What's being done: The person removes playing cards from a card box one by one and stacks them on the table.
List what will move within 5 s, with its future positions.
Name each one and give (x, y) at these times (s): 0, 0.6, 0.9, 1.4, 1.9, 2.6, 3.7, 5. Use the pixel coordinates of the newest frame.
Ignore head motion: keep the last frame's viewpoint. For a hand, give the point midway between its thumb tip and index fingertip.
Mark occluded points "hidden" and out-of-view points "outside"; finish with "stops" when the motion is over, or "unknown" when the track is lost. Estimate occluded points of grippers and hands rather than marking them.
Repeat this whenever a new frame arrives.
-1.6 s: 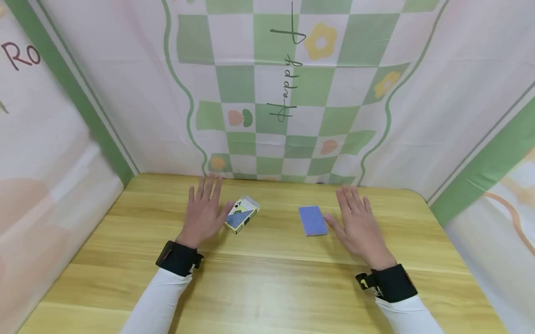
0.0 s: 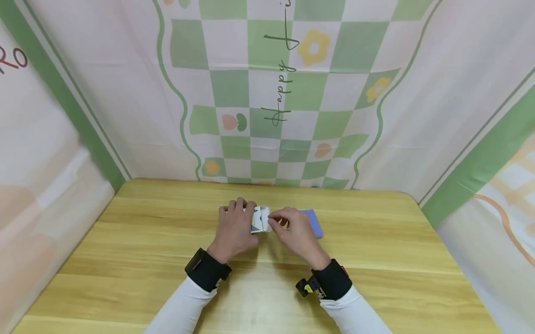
playing card box: (254, 220) (263, 224) (267, 227) (263, 224) (264, 227) (263, 228) (253, 221) (254, 221)
blue-backed playing card: hidden hidden (280, 227) (277, 223) (280, 229) (282, 233) (305, 212) (306, 220)
left hand: (262, 221) (276, 224) (279, 228) (272, 225) (274, 228) (274, 230) (258, 222) (259, 222)
right hand: (278, 222) (285, 229) (289, 232) (291, 222) (287, 233) (289, 237) (314, 216) (315, 221)

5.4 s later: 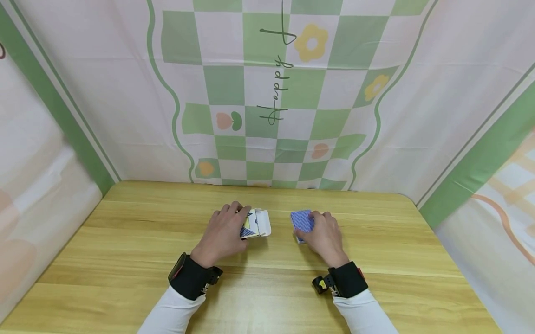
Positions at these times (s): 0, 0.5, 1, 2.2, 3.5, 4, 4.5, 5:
playing card box: (250, 224) (251, 225) hidden (253, 226) (261, 231) (258, 230) stops
right hand: (313, 224) (312, 225) (312, 226) (304, 221) (281, 235) (284, 226) (286, 223) (278, 237)

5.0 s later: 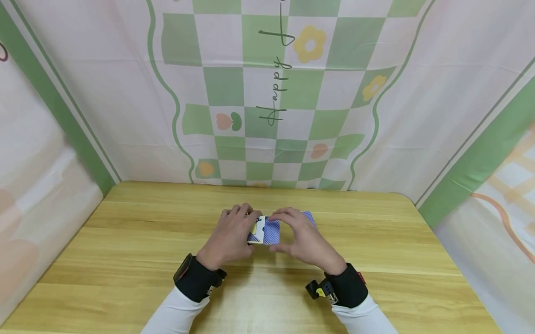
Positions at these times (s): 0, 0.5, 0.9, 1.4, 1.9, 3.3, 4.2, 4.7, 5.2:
blue-backed playing card: (271, 232) (272, 234) (274, 233) (278, 235) (291, 224) (304, 219) (304, 219) stops
left hand: (265, 232) (265, 233) (265, 234) (264, 234) (257, 231) (256, 227) stops
right hand: (278, 236) (278, 238) (281, 238) (287, 239) (302, 228) (316, 223) (315, 224) stops

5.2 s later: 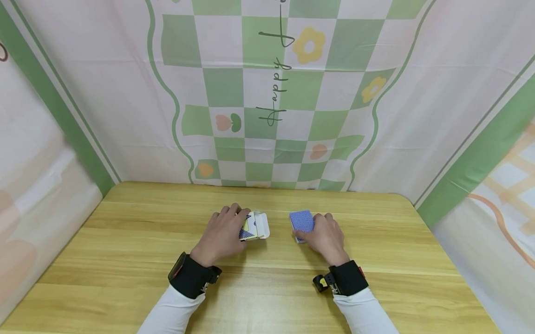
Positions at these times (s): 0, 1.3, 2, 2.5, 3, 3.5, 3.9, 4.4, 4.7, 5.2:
playing card box: (249, 226) (250, 228) (255, 230) (259, 232) (261, 233) (257, 230) stops
left hand: (255, 227) (256, 228) (262, 232) (268, 234) (270, 235) (265, 232) stops
right hand: (314, 228) (313, 231) (288, 223) (279, 233) (281, 235) (284, 231) (288, 226) (277, 238) (279, 239) (281, 240)

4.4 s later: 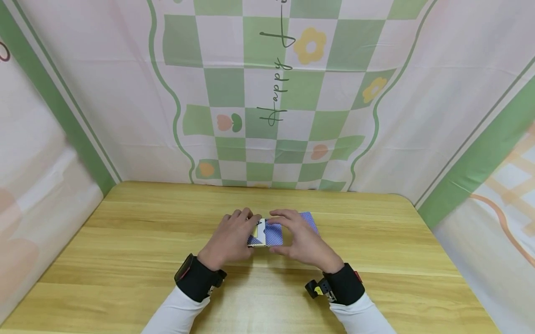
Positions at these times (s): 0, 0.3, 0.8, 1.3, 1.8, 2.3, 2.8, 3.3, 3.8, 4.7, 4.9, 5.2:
blue-backed playing card: (273, 234) (273, 234) (275, 234) (274, 233) (276, 234) (278, 232) (286, 227) (296, 214) (301, 213) (304, 216) (304, 217) (304, 221)
right hand: (277, 238) (279, 239) (281, 240) (282, 241) (284, 240) (289, 237) (298, 232) (307, 220) (310, 216) (313, 219) (313, 221) (312, 223)

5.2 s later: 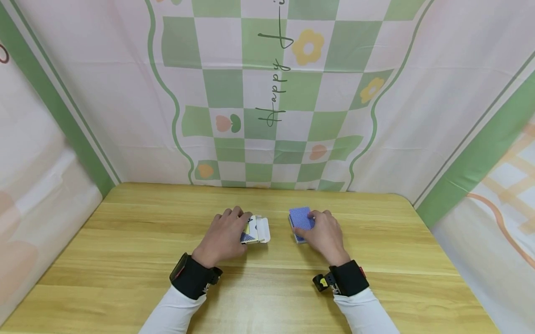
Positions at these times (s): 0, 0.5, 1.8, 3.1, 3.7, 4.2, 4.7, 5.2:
left hand: (256, 231) (256, 232) (257, 232) (257, 233) (259, 234) (262, 235) (265, 235) (267, 236)
right hand: (311, 223) (311, 226) (311, 228) (310, 228) (305, 224) (283, 229) (278, 235) (277, 238)

